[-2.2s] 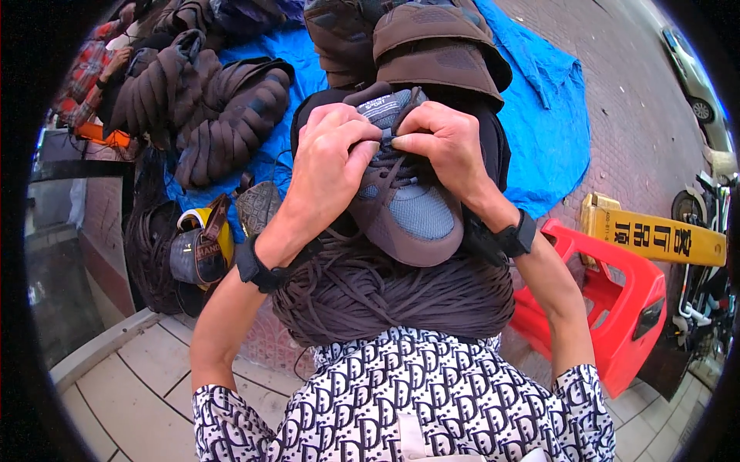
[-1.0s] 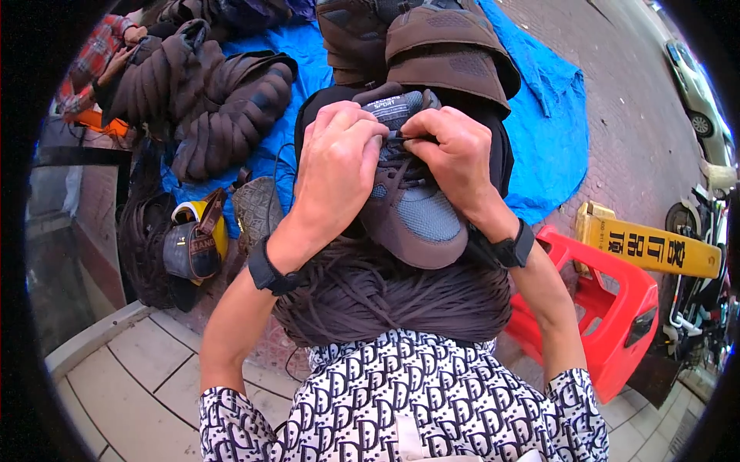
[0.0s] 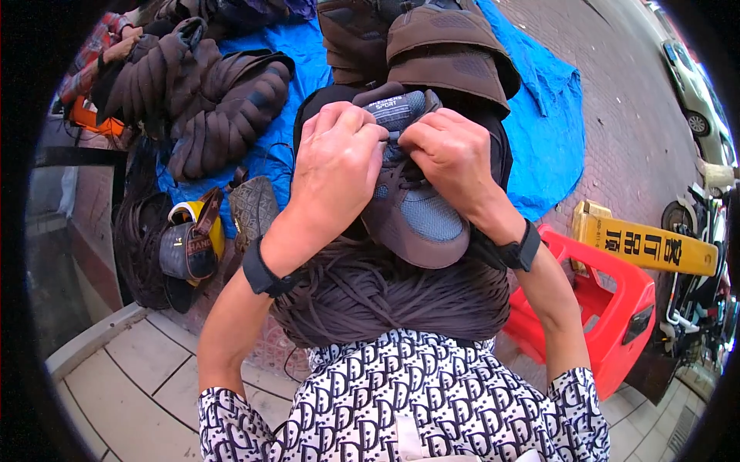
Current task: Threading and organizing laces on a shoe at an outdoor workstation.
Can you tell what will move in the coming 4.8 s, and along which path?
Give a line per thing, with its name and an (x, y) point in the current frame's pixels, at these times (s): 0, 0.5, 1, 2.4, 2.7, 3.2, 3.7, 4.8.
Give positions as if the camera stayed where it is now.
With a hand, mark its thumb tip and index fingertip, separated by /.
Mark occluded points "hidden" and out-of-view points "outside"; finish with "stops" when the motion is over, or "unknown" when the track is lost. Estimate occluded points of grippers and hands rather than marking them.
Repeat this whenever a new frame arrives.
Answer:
brown and blue mesh shoe upper: (410, 193) (408, 192) (406, 191) (403, 188) (406, 187) (401, 178) stops
dark brown shoelace: (399, 173) (395, 171) (393, 170) (395, 162) (398, 159) (423, 151) (406, 152) (398, 141)
left hand: (374, 147)/(381, 134) (369, 134)/(373, 126) (370, 138)/(366, 128) (363, 126)/(375, 108) (359, 116)/(371, 100) (325, 120)/(332, 90) (324, 136)/(341, 120) (85, 177)/(84, 159)
right hand: (415, 144)/(412, 138) (406, 138)/(404, 130) (407, 138)/(400, 117) (423, 106)/(409, 95) (422, 108)/(411, 98) (447, 109)/(438, 96) (456, 104)/(451, 91) (598, 107)/(597, 101)

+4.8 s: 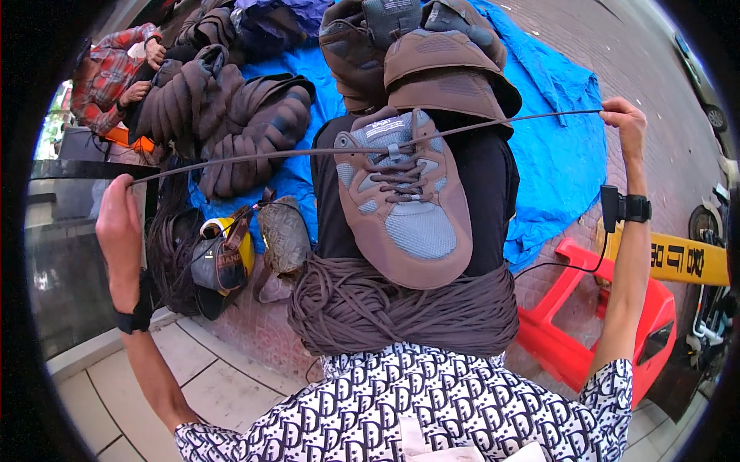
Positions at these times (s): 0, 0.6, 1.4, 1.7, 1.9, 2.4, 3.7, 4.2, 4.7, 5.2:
dark brown shoelace: (399, 165) (401, 172) (398, 177) (400, 176) (401, 178) (402, 179) (397, 179) (399, 178) (412, 179) (409, 181)
left hand: (126, 191)/(124, 176) (198, 195)/(203, 180) (340, 207)/(345, 188) (326, 190)/(326, 182) (303, 175)/(306, 163) (296, 177)/(303, 169) (141, 183)/(146, 171) (171, 147)/(181, 130) (197, 157)/(203, 148) (352, 169)/(350, 161)
right hand: (604, 111)/(603, 105) (573, 140)/(569, 120) (463, 155)/(457, 134) (469, 158)/(468, 144) (485, 147)/(485, 136) (543, 131)/(547, 129) (479, 165)/(475, 149) (502, 158)/(489, 130) (570, 155)/(548, 130) (611, 139)/(598, 126)

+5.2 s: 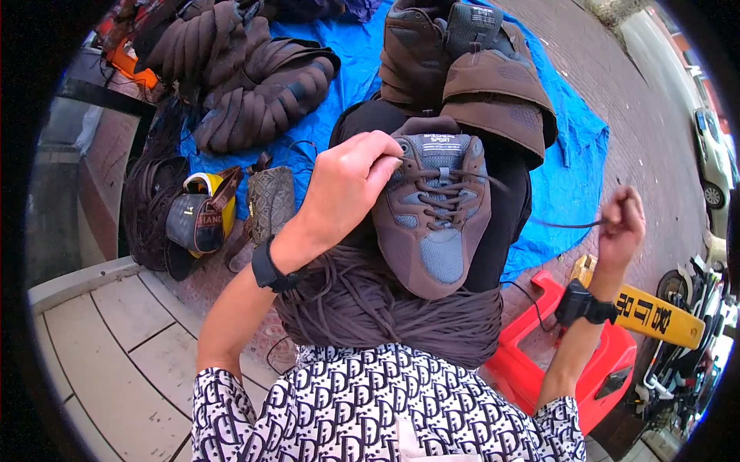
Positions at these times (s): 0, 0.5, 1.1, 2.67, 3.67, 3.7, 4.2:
brown and blue mesh shoe upper: (436, 208) (431, 219) stops
dark brown shoelace: (442, 191) (432, 197) (425, 198) stops
left hand: (393, 163)/(393, 155) (394, 169)/(394, 162) (385, 180)/(393, 169) (428, 144)/(427, 132) (437, 158)/(438, 157) (438, 158)/(440, 157) (426, 164)/(420, 159)
right hand: (624, 202)/(617, 188) (430, 197)/(422, 157) (428, 207)/(417, 183) (468, 169)/(470, 163) (462, 173)/(468, 174) (460, 173)/(465, 173) (454, 168)/(455, 136)

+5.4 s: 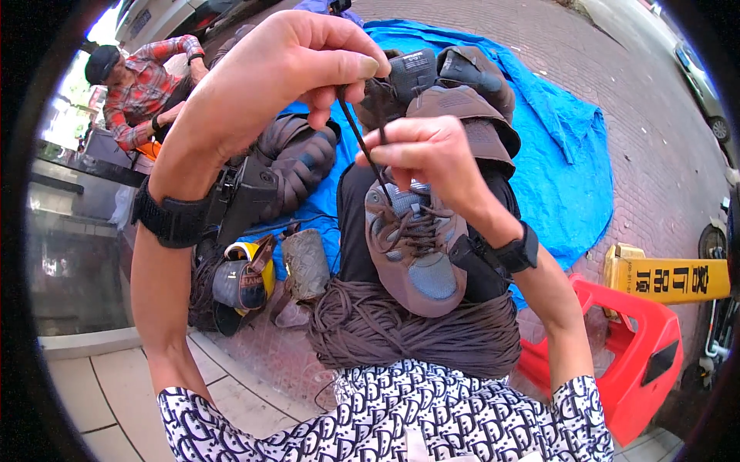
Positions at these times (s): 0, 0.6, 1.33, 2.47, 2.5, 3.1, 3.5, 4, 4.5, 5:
brown and blue mesh shoe upper: (416, 243) (416, 243) (417, 218) (420, 242) (419, 243) (418, 247) (416, 251) (415, 251) (420, 243) (429, 237)
dark brown shoelace: (395, 206) (397, 196) (424, 182) (407, 203) (407, 204) (410, 214) (409, 200) (408, 211) (418, 204) (440, 186)
left hand: (368, 66)/(372, 74) (324, 125)/(346, 115) (420, 292)/(429, 273) (404, 169)/(419, 174) (402, 169)/(418, 176) (407, 186)/(400, 174) (396, 174)/(403, 181) (382, 157)/(399, 165) (398, 149)/(399, 127) (421, 165)/(422, 143)
right hand: (373, 157)/(360, 150) (383, 134)/(386, 153) outside/(462, 2) (417, 171)/(393, 132) (415, 174)/(392, 140) (420, 163)/(411, 159) (408, 163)/(404, 156) (398, 172)/(389, 158) (437, 158)/(413, 127) (463, 123)/(445, 103)

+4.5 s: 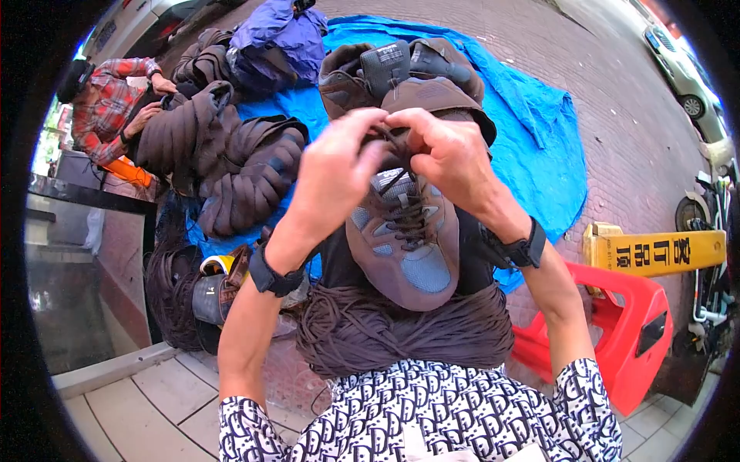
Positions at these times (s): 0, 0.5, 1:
brown and blue mesh shoe upper: (405, 237) (420, 228) (436, 219)
dark brown shoelace: (401, 196) (423, 177) (423, 147)
left hand: (377, 141)/(378, 119) (402, 157)/(403, 134) (435, 216)/(451, 198)
right hand: (417, 149)/(393, 118) (443, 112)/(425, 92) (482, 223)/(479, 178)

